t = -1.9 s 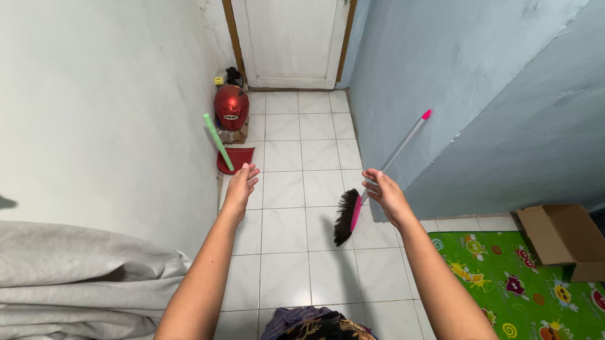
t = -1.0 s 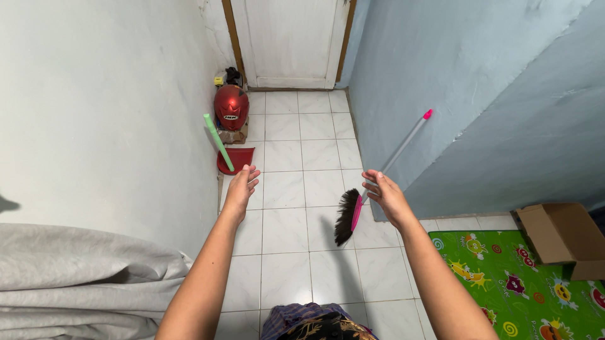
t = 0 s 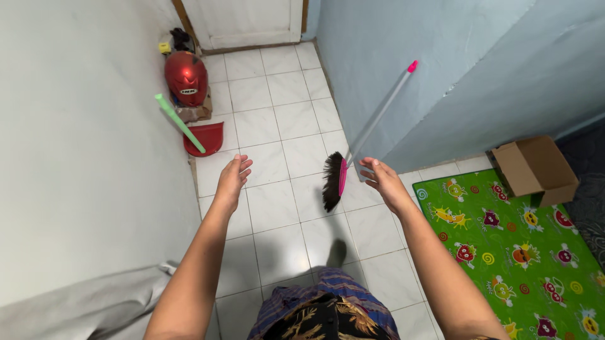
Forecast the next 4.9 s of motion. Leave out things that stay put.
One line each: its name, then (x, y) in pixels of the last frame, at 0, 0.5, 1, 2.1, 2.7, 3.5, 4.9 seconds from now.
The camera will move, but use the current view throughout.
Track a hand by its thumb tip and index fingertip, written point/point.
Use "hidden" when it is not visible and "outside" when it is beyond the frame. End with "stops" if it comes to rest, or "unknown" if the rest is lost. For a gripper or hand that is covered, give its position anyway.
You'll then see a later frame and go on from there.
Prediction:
pink broom with black bristles and grey handle: (367, 133) (367, 133) (371, 128) (355, 126) (333, 155) (281, 155) (308, 104)
left hand: (236, 156)/(247, 157) (274, 118)/(278, 125) (310, 96)/(309, 104) (280, 115)/(282, 124) (260, 140)/(262, 147) (230, 140)/(233, 146) (255, 99)/(255, 110)
right hand: (376, 160)/(364, 159) (383, 114)/(373, 119) (381, 99)/(378, 92) (413, 123)/(413, 127) (334, 170)/(333, 173) (302, 146)/(301, 148) (330, 96)/(327, 100)

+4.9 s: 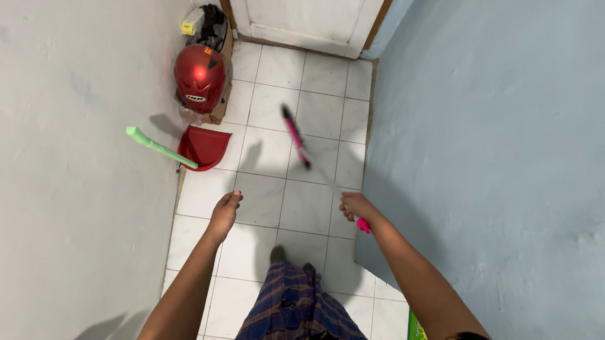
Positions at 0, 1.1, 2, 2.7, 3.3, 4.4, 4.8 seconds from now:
pink broom with black bristles and grey handle: (321, 175) (313, 145) (312, 125) (342, 126) (350, 87) (313, 63) (309, 50)
left hand: (237, 192)/(239, 193) (218, 152)/(223, 157) (246, 146)/(245, 153) (247, 152)/(246, 159) (259, 127)/(258, 137) (236, 95)/(238, 107) (243, 111)/(244, 125)
right hand: (343, 200)/(339, 197) (342, 169)/(340, 165) (346, 133)/(342, 134) (349, 149)/(351, 151) (376, 115)/(373, 116) (344, 73)/(341, 74) (339, 73)/(335, 69)

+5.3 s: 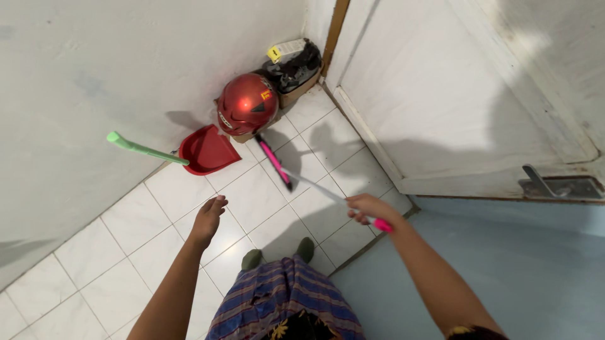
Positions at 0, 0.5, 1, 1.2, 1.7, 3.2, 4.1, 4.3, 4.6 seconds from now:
pink broom with black bristles and grey handle: (314, 186) (346, 169) (282, 215) (269, 228) (361, 245) (225, 242) (130, 237) (129, 245) (66, 306)
left hand: (220, 197)/(223, 199) (202, 214)/(207, 214) (159, 222)/(167, 220) (156, 221)/(166, 218) (175, 230)/(182, 227) (81, 305)/(97, 300) outside outside outside
right hand: (350, 206)/(342, 202) (351, 211)/(352, 205) (292, 252)/(296, 249) (292, 262)/(295, 251) (357, 278)/(356, 279) (241, 276)/(240, 278) (153, 250)/(154, 253) (148, 272)/(149, 272) (99, 311)/(109, 297)

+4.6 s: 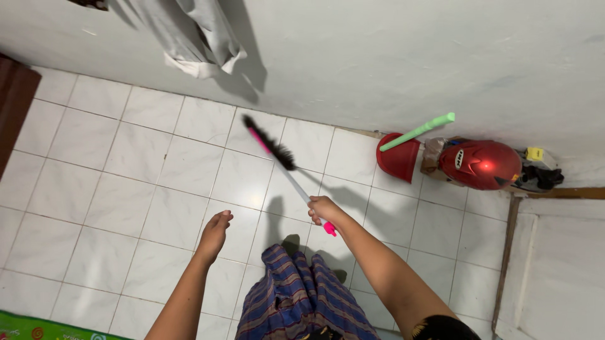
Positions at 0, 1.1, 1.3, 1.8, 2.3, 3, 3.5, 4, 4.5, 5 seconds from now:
pink broom with black bristles and grey handle: (288, 176) (296, 186) (293, 181) (360, 173) (293, 163) (345, 193) (312, 183) (337, 194) (242, 189) (296, 150)
left hand: (227, 212)/(228, 213) (234, 208)/(236, 208) (235, 200)/(239, 200) (227, 207)/(230, 207) (225, 224)/(228, 224) (253, 236)/(253, 235) (239, 250)/(239, 247) (232, 242)/(235, 240) (185, 255)/(191, 251) (165, 246)/(174, 243)
right hand: (311, 205)/(311, 198) (317, 213)/(315, 207) (328, 214)/(325, 206) (368, 199)/(365, 200) (326, 187)/(322, 180) (354, 222)/(353, 223) (345, 204)/(339, 196) (346, 222)/(345, 222) (271, 208)/(269, 200) (320, 191)/(318, 188)

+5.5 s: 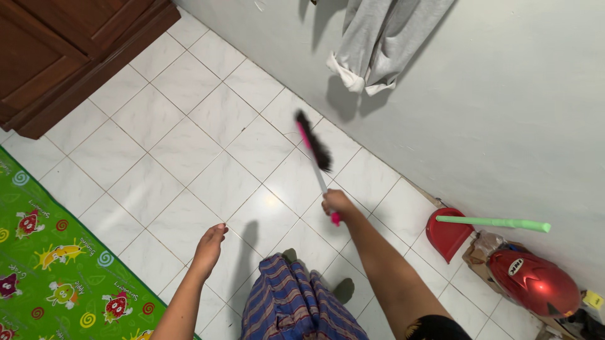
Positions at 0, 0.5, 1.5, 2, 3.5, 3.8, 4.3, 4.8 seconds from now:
pink broom with black bristles and grey handle: (317, 170) (343, 188) (348, 181) (292, 194) (413, 231) (448, 255) (373, 203) (348, 182)
left hand: (222, 226)/(224, 226) (237, 211)/(239, 211) (230, 178)/(234, 176) (230, 181)/(234, 178) (321, 177)/(318, 176) (340, 187)/(333, 185) (288, 198)/(284, 197) (245, 195)/(248, 192)
right hand: (322, 198)/(322, 196) (351, 222)/(351, 223) (366, 223)/(367, 222) (317, 221)/(318, 225) (431, 267)/(425, 266) (457, 281)/(456, 287) (365, 231)/(365, 232) (370, 214)/(366, 215)

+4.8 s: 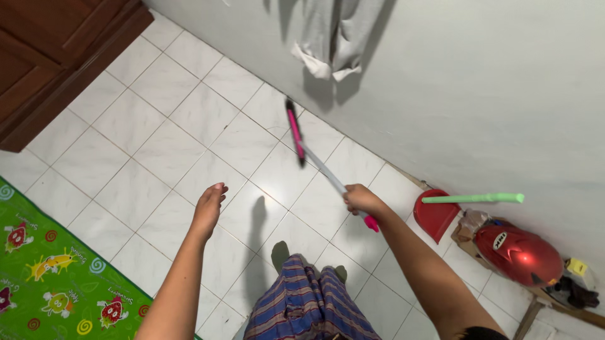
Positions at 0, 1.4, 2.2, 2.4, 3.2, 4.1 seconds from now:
pink broom with black bristles and grey handle: (322, 167) (336, 146) (287, 127) (303, 128) (291, 132) (279, 125)
left hand: (218, 186)/(223, 183) (182, 195)/(190, 194) (192, 181)/(199, 182) (192, 193)/(198, 193) (195, 183)/(201, 182) (188, 186)/(194, 186)
right hand: (345, 197)/(343, 198) (353, 174)/(354, 175) (319, 153)/(315, 150) (320, 156)/(322, 156) (326, 150)/(321, 144) (312, 145)/(307, 138)

